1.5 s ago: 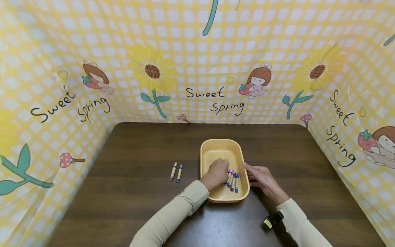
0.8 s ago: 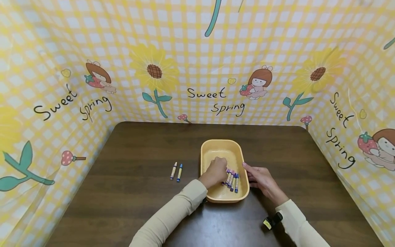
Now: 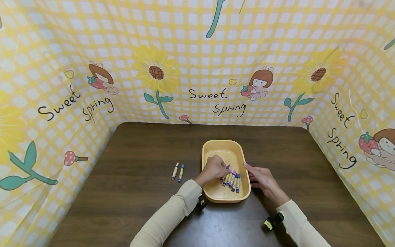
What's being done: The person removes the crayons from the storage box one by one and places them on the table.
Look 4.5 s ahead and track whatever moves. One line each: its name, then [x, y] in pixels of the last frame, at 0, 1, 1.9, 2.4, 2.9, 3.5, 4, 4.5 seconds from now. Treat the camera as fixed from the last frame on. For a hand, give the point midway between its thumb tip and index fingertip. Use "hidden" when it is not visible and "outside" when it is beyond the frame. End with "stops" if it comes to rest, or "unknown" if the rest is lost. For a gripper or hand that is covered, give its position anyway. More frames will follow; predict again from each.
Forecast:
dark purple crayon: [225, 172] [224, 170] [219, 168] [208, 164] [190, 164] [179, 167] [172, 169] [169, 169]
left hand: [218, 173] [218, 170] [214, 166] [202, 162] [184, 161] [173, 164] [166, 167] [163, 167]

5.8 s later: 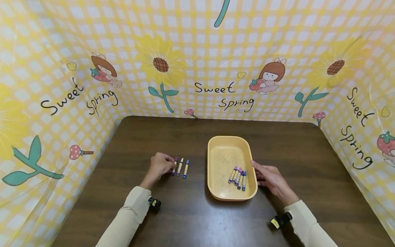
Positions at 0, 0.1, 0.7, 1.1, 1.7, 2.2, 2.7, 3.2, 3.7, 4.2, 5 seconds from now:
left hand: [169, 164] [169, 164] [168, 164] [171, 155] [191, 151] [204, 153] [218, 161] [227, 165] [226, 167] [225, 170] [227, 171]

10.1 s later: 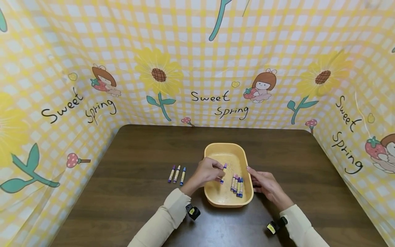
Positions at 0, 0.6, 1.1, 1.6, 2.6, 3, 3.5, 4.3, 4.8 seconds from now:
light purple crayon: [223, 174] [218, 172] [213, 170] [207, 169] [193, 168] [188, 168] [181, 169] [171, 170] [163, 170]
left hand: [217, 172] [213, 170] [208, 168] [201, 167] [187, 167] [182, 166] [176, 168] [165, 169] [158, 168]

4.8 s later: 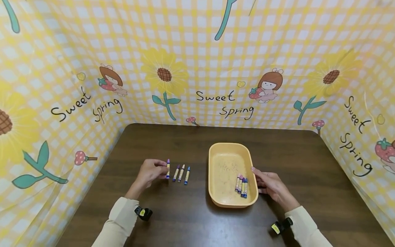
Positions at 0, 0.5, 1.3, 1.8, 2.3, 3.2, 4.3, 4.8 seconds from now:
left hand: [163, 167] [163, 168] [165, 171] [166, 171] [174, 159] [204, 155] [228, 167] [232, 171]

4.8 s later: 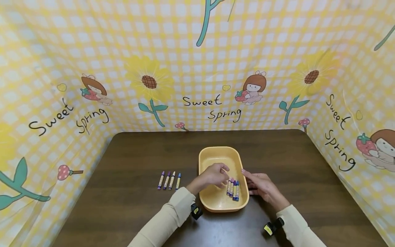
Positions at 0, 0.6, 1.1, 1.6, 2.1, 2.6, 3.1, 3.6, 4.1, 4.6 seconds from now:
light pink crayon: [229, 187] [229, 187] [229, 187] [228, 187] [227, 187] [228, 187] [227, 187] [227, 182] [228, 181] [225, 179]
left hand: [223, 174] [222, 180] [222, 183] [219, 183] [221, 183] [223, 183] [221, 183] [221, 181] [221, 179] [219, 178]

